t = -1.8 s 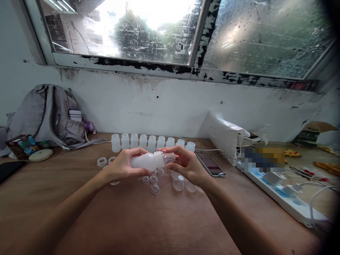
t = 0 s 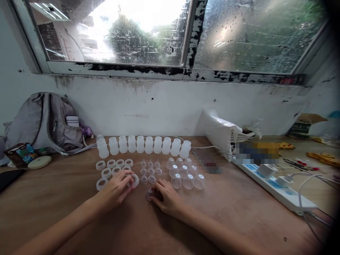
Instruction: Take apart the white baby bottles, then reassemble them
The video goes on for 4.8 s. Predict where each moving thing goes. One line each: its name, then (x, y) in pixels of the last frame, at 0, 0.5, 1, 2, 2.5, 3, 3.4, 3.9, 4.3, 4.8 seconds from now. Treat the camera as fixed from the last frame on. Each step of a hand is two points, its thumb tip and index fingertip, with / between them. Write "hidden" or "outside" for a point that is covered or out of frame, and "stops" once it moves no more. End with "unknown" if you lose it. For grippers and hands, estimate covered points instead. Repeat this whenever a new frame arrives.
white baby bottle body: (114, 146) (114, 146) (114, 146) (114, 146) (114, 146) (114, 146) (114, 146) (135, 184) (140, 192) (138, 197)
white screw ring: (133, 180) (151, 189) (145, 190) (147, 193) (145, 191) (149, 185) (148, 190) (154, 183) (155, 182) (151, 192)
clear silicone teat: (150, 194) (151, 191) (149, 191) (153, 196) (152, 197) (155, 187) (154, 190) (160, 183) (162, 181) (157, 189)
left hand: (131, 187)/(133, 186) (152, 198)/(155, 186) (149, 200)/(152, 191) (152, 205)/(150, 194) (148, 204)/(146, 195) (127, 151)/(126, 145) (117, 141)/(114, 142) (135, 177)/(137, 177) (144, 191)/(143, 185) (145, 194)/(146, 189)
right hand: (153, 197)/(153, 193) (160, 186)/(155, 186) (152, 193)/(150, 191) (159, 199)/(160, 203) (161, 202)/(163, 206) (160, 190)/(162, 195) (159, 190)/(159, 194) (164, 182)/(165, 186) (167, 180)/(166, 182) (162, 187)/(162, 188)

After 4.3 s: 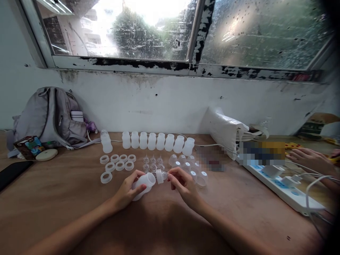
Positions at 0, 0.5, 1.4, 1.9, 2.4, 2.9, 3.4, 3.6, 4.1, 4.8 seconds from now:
white baby bottle body: (143, 186) (141, 190) (145, 193) (145, 192) (155, 189) (162, 204) (161, 191) (153, 183) (143, 187) (142, 188)
white screw ring: (159, 176) (154, 185) (157, 192) (156, 191) (162, 181) (166, 183) (165, 180) (159, 173) (153, 181) (154, 183)
clear silicone teat: (165, 176) (160, 183) (161, 189) (161, 188) (166, 177) hidden hidden hidden (158, 178) (160, 181)
clear dome cap: (179, 176) (179, 176) (179, 176) (179, 176) hidden hidden hidden hidden (177, 177) (163, 182)
left hand: (147, 186)/(146, 180) (148, 189)/(149, 184) (152, 195)/(151, 187) (153, 202)/(152, 186) (164, 196)/(160, 186) (172, 195)/(172, 192) (166, 195)/(165, 180) (160, 188)/(155, 171) (149, 192)/(149, 175) (148, 195)/(149, 177)
right hand: (170, 175)/(169, 178) (165, 183)/(165, 183) (163, 184)/(172, 193) (161, 180)/(171, 194) (163, 182)/(161, 177) (164, 174)/(160, 172) (159, 178)/(158, 178) (164, 175)/(160, 164) (178, 175)/(175, 170) (166, 183)/(165, 177)

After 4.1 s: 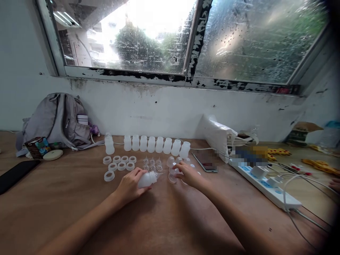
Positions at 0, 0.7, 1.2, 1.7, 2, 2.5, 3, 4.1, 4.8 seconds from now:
white baby bottle body: (144, 181) (144, 180) (147, 183) (149, 178) (152, 166) (151, 162) (122, 142) stops
white screw ring: (152, 177) (154, 178) (155, 183) (157, 176) (157, 163) (147, 151) (118, 136) stops
white screw ring: (130, 166) (130, 166) (130, 166) (130, 166) (130, 166) (130, 166) (130, 166) (132, 167) (153, 178)
clear silicone teat: (157, 175) (159, 178) (161, 184) (161, 176) (160, 160) (147, 146) hidden (118, 133) (118, 133)
clear dome cap: (174, 175) (161, 178) (162, 183) (162, 175) (161, 159) (147, 145) (118, 133) stops
left hand: (149, 187)/(149, 173) (148, 190)/(149, 174) (150, 196)/(151, 179) (152, 190)/(151, 172) (156, 172)/(153, 157) (150, 153)/(149, 144) (123, 134)/(119, 130) (135, 169)/(134, 167) (156, 183)/(154, 173)
right hand: (175, 174)/(172, 169) (164, 179)/(163, 175) (163, 186)/(164, 182) (164, 175)/(161, 170) (161, 163)/(159, 155) (166, 161)/(166, 156) (170, 165)/(169, 163) (157, 179)/(155, 173) (161, 182)/(155, 175)

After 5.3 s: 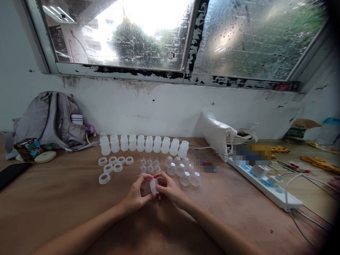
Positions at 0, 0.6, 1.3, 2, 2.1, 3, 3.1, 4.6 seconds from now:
white baby bottle body: (124, 143) (124, 143) (124, 143) (124, 143) (124, 143) (130, 154) (133, 168) (142, 191)
white screw ring: (154, 187) (154, 195) (154, 200) (150, 183) (150, 181) (154, 178) (154, 178) (156, 185)
clear silicone teat: (157, 186) (156, 195) (156, 200) (154, 183) (154, 181) (158, 178) (158, 177) (161, 182)
left hand: (155, 195)/(154, 180) (155, 202)/(160, 188) (156, 205)/(161, 193) (153, 188)/(152, 175) (153, 187)/(152, 174) (127, 147)/(128, 147) (130, 158)/(132, 158) (147, 197)/(145, 183)
right hand: (154, 186)/(154, 179) (156, 196)/(153, 187) (155, 197)/(154, 190) (156, 180)/(154, 185) (158, 179)/(156, 184) (161, 177)/(162, 178) (160, 176)/(162, 178) (163, 176)/(167, 182)

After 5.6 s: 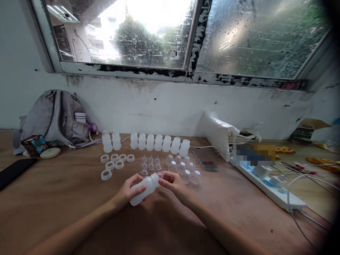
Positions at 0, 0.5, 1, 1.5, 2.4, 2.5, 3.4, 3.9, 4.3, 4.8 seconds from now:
white baby bottle body: (142, 192) (145, 189) (151, 196) (153, 192) (135, 170) (135, 170) (139, 176) (138, 180) (144, 176) (157, 183)
white screw ring: (155, 180) (156, 180) (161, 180) (163, 177) (146, 166) (147, 166) (152, 173) (151, 174) (155, 170) (158, 171)
clear silicone teat: (159, 176) (160, 176) hidden hidden (152, 165) (152, 165) (158, 172) (158, 173) (161, 168) (159, 166)
clear dome cap: (172, 166) (172, 166) (172, 166) (172, 166) (170, 169) (168, 168) (160, 171) (159, 173) (162, 168) (159, 166)
left hand: (146, 185)/(146, 184) (151, 195)/(153, 188) (155, 184)/(165, 196) (158, 183)/(165, 190) (140, 175)/(138, 165) (139, 175)/(138, 165) (143, 182)/(143, 169) (142, 185)/(142, 173) (146, 183)/(145, 169) (162, 174)/(160, 164)
right hand: (160, 180)/(156, 176) (157, 182)/(153, 176) (162, 170)/(154, 169) (161, 166)/(156, 164) (172, 165)/(170, 165) (171, 164)/(169, 161) (165, 167)/(161, 167) (164, 169)/(161, 168) (167, 165)/(163, 163) (160, 165)/(162, 159)

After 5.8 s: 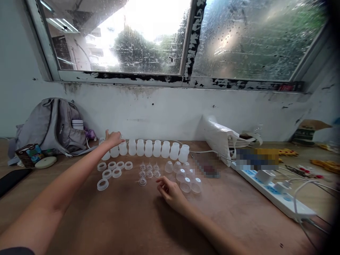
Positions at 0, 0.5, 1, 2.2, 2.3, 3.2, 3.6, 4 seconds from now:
white screw ring: (103, 184) (103, 184) (103, 184) (151, 191) (153, 194) (157, 203) (157, 190) (149, 181)
clear silicone teat: (142, 181) (142, 181) (143, 181) (154, 190) (156, 192) (158, 191) (158, 190) (152, 181)
left hand: (125, 139)/(120, 137) (127, 137)/(123, 132) (110, 186)/(106, 173) (152, 198)/(154, 183) (153, 200)/(156, 186) (156, 212)/(163, 198) (157, 200)/(158, 186) (150, 188)/(148, 175)
right hand: (159, 187)/(157, 185) (159, 189)/(154, 184) (145, 186)/(146, 181) (155, 190)/(155, 184) (154, 194)/(153, 188) (158, 200)/(159, 197) (156, 190)/(157, 188) (155, 185)/(154, 185)

